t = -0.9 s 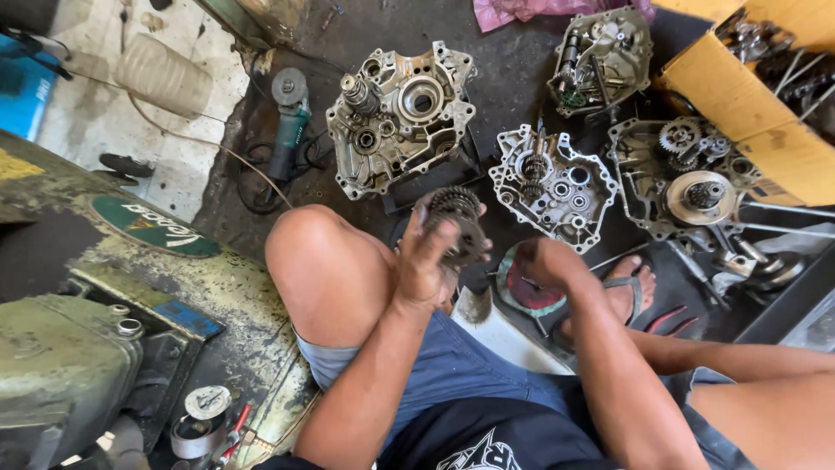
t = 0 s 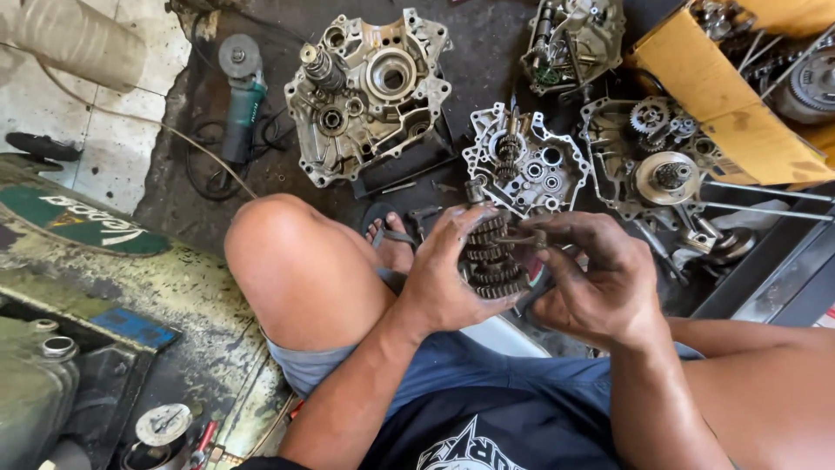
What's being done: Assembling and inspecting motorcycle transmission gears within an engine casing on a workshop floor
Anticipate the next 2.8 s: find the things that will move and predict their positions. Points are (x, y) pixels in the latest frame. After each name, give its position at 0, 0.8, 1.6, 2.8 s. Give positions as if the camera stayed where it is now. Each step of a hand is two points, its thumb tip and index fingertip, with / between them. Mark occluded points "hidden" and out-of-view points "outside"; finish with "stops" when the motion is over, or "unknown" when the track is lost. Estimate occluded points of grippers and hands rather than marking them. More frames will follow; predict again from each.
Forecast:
transmission gear cluster: (489, 255) (448, 221) (468, 249) (499, 221)
metal shift fork: (524, 240) (634, 214) hidden hidden
left hand: (521, 287)/(490, 208) (490, 227)/(451, 193) (481, 248)/(462, 229) (536, 224)/(496, 209)
right hand: (542, 249)/(537, 223) (638, 215)/(649, 204) (601, 221)/(595, 213) unknown

